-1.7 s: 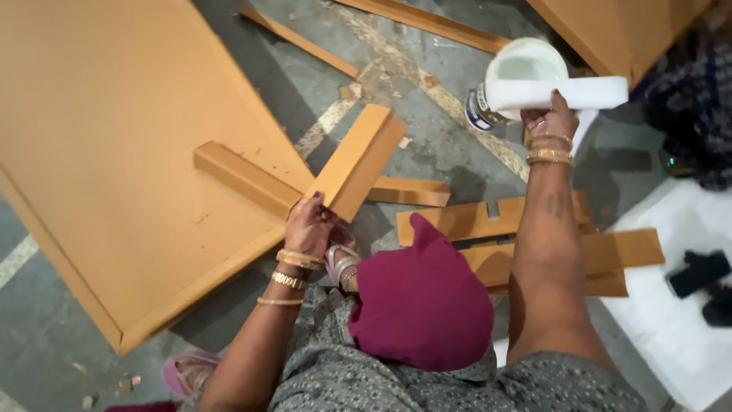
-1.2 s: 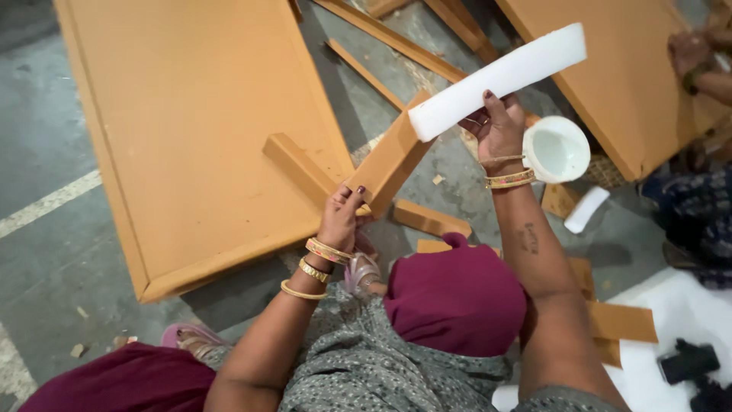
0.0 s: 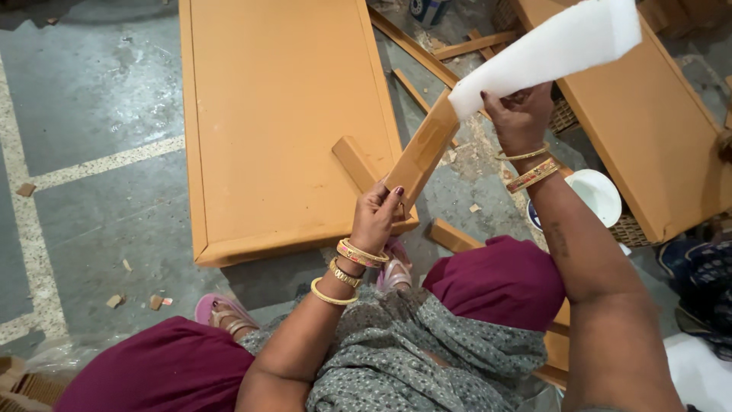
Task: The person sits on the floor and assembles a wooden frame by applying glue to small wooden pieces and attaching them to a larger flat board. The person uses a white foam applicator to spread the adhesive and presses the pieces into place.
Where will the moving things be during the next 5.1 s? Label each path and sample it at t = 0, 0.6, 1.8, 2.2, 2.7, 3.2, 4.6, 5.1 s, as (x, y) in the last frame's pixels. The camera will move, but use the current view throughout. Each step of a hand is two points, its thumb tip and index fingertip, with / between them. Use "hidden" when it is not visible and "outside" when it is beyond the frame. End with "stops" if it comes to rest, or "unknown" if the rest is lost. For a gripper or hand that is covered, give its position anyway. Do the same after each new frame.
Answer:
white foam applicator strip: (547, 55) (517, 79) (479, 139) (478, 157) (477, 175) (482, 95) (485, 130) (512, 74)
folded brown cardboard angle piece: (422, 152) (415, 166) (414, 148) (408, 142) (402, 133) (379, 126) (400, 131) (406, 142)
left hand: (400, 190)/(405, 177) (398, 184)/(406, 185) (359, 167)/(386, 172) (355, 165)/(375, 168) (350, 167)/(367, 163) (345, 166)/(359, 157) (360, 173)/(374, 169) (365, 179)/(380, 174)
right hand: (485, 94)/(522, 66) (455, 127)/(473, 101) (421, 177)/(417, 154) (424, 181)/(418, 166) (428, 160)/(429, 144) (421, 146)/(427, 135) (434, 146)/(442, 123) (463, 101)/(478, 86)

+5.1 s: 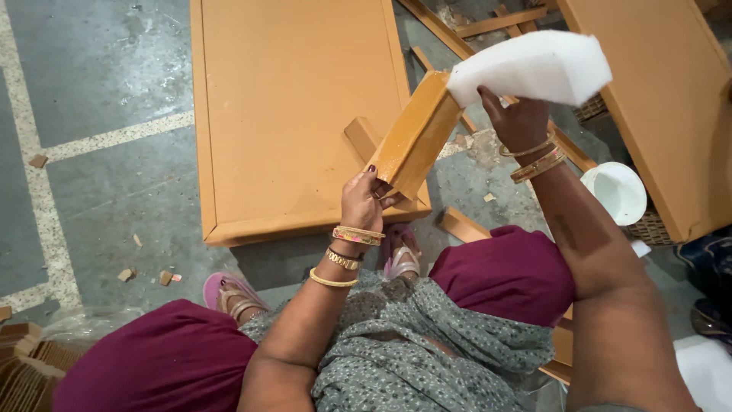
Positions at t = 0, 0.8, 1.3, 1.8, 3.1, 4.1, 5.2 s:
white foam applicator strip: (530, 66) (482, 161) (547, 51) (533, 73) (572, 47) (549, 60) (495, 128)
folded brown cardboard angle piece: (415, 134) (408, 127) (420, 140) (416, 141) (425, 138) (418, 146) (400, 122)
left hand: (371, 170)/(386, 166) (363, 168)/(377, 164) (369, 176)/(383, 172) (372, 174)/(387, 173) (401, 188)/(405, 176) (395, 181)/(398, 173) (383, 173)/(389, 169)
right hand: (477, 94)/(492, 78) (437, 154)/(440, 137) (497, 79)/(510, 67) (485, 97)/(501, 83) (494, 75)/(532, 61) (481, 94)/(490, 82) (428, 160)/(430, 142)

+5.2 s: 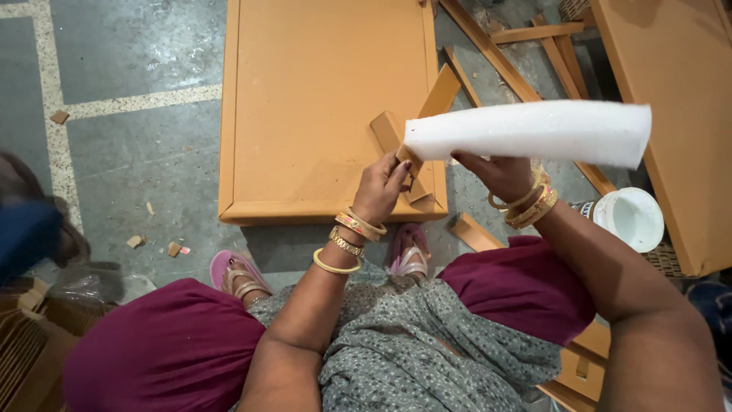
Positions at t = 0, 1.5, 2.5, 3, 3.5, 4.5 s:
white foam applicator strip: (528, 132) (511, 152) (578, 105) (549, 99) (462, 134) (414, 84)
folded brown cardboard angle piece: (430, 114) (408, 109) (429, 115) (416, 124) (367, 105) (147, 203)
left hand: (406, 164)/(412, 161) (355, 145)/(368, 144) (374, 153)/(391, 151) (371, 158)/(386, 157) (335, 151)/(347, 149) (159, 229)/(152, 231)
right hand: (455, 156)/(460, 138) (449, 156)/(469, 133) (514, 101)/(529, 83) (478, 117)/(485, 101) (407, 167)/(406, 147) (434, 99)/(435, 93)

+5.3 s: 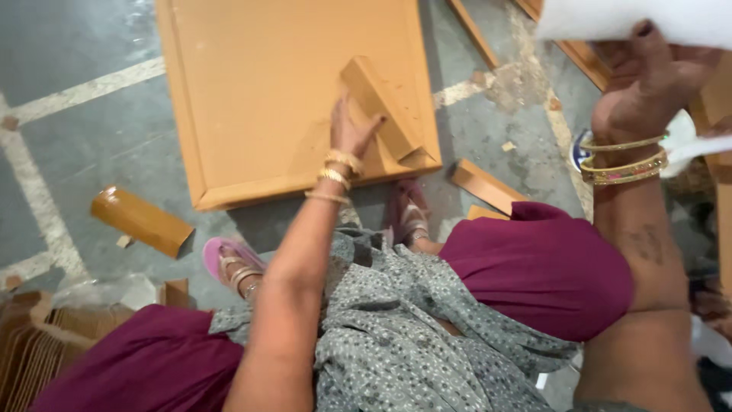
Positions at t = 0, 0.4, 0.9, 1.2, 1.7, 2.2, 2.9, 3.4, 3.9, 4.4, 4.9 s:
white foam applicator strip: (646, 18) (707, 152) (611, 210) (546, 225) (526, 215) stops
folded brown cardboard angle piece: (382, 110) (373, 117) (381, 116) (382, 116) (373, 122) (375, 116) (373, 93) (336, 111) (324, 130) (324, 149) (329, 142)
left hand: (378, 116)/(339, 88) (355, 97)/(332, 77) (358, 97)/(334, 78) (361, 96)/(334, 77) (353, 100)/(322, 99) (366, 102)/(342, 107) (373, 88)/(347, 83) (331, 101)/(304, 98) (320, 120)/(302, 113) (320, 134)/(294, 133) (337, 123)/(317, 125)
right hand: (642, 33)/(679, 8) (686, 152)/(726, 150) (593, 188)/(595, 189) (541, 200)/(537, 201) (447, 143)/(452, 138) (383, 127)/(385, 112) (374, 110)/(379, 94) (334, 119)/(341, 101) (326, 140)/(330, 120) (325, 151)/(335, 140) (333, 142)/(335, 126)

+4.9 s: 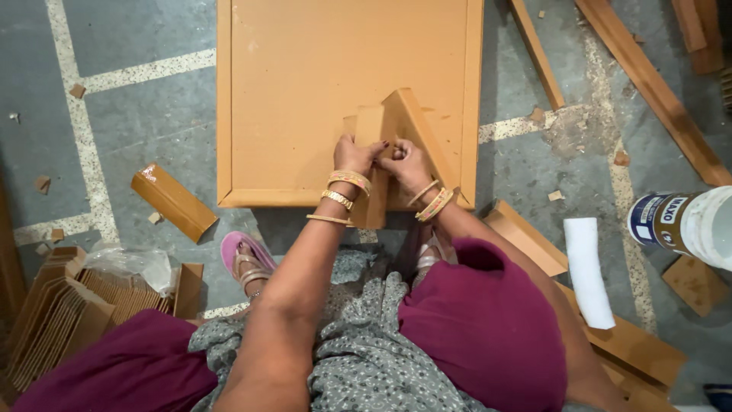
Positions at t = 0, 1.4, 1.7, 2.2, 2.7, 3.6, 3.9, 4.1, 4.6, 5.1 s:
folded brown cardboard angle piece: (368, 167) (353, 142) (353, 142) (353, 142) (353, 142) (357, 150) (373, 157) (389, 155) (401, 149) (409, 142)
folded brown cardboard angle piece: (421, 140) (305, 119) (299, 126) stops
folded brown cardboard angle piece: hidden (416, 124) (408, 131) (421, 128) (423, 130) (428, 98) stops
left hand: (385, 142)/(365, 140) (301, 92)/(279, 93) (366, 105)/(349, 100) (420, 134)/(422, 133) (427, 142)/(414, 137) (373, 117)/(354, 99) (402, 114)/(384, 104) (403, 126)/(387, 108) (399, 153)/(381, 150) (387, 151)/(384, 151)
right hand: (379, 159)/(385, 141) (417, 150)/(439, 129) (411, 160)/(435, 136) (430, 149)/(433, 133) (426, 152)/(433, 134) (398, 169)/(405, 160) (378, 180)/(386, 148) (394, 164)/(401, 140) (400, 162)/(411, 137) (409, 140)/(416, 119)

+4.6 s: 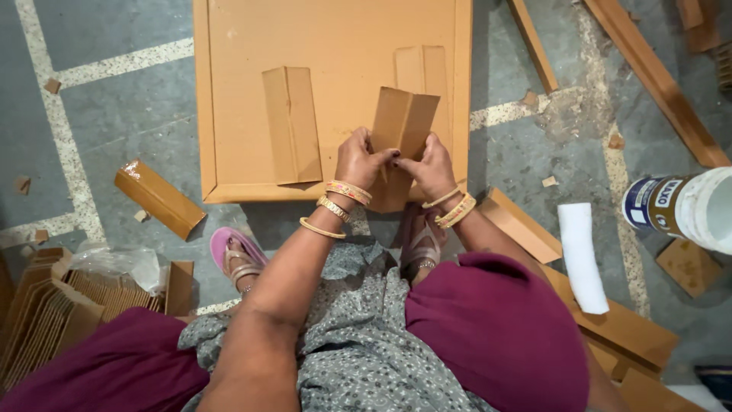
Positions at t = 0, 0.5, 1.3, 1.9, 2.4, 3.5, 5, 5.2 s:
white foam applicator strip: (580, 259) (580, 259) (583, 257) (574, 255) outside outside (615, 62) (563, 148)
folded brown cardboard angle piece: (399, 149) (407, 141) (485, 145) (479, 154) (501, 157) (514, 164) (376, 189) (363, 180)
left hand: (394, 151)/(376, 147) (382, 149)/(379, 148) (403, 158)/(412, 155) (395, 157)/(405, 162) (416, 165)/(426, 165) (425, 169)/(430, 174) (405, 178)/(413, 170) (408, 181)/(413, 168)
right hand: (395, 160)/(406, 134) (405, 138)/(411, 116) (558, 227)/(575, 228) (580, 272)/(562, 249) outside outside (508, 121)/(550, 62) (456, 156)/(470, 123)

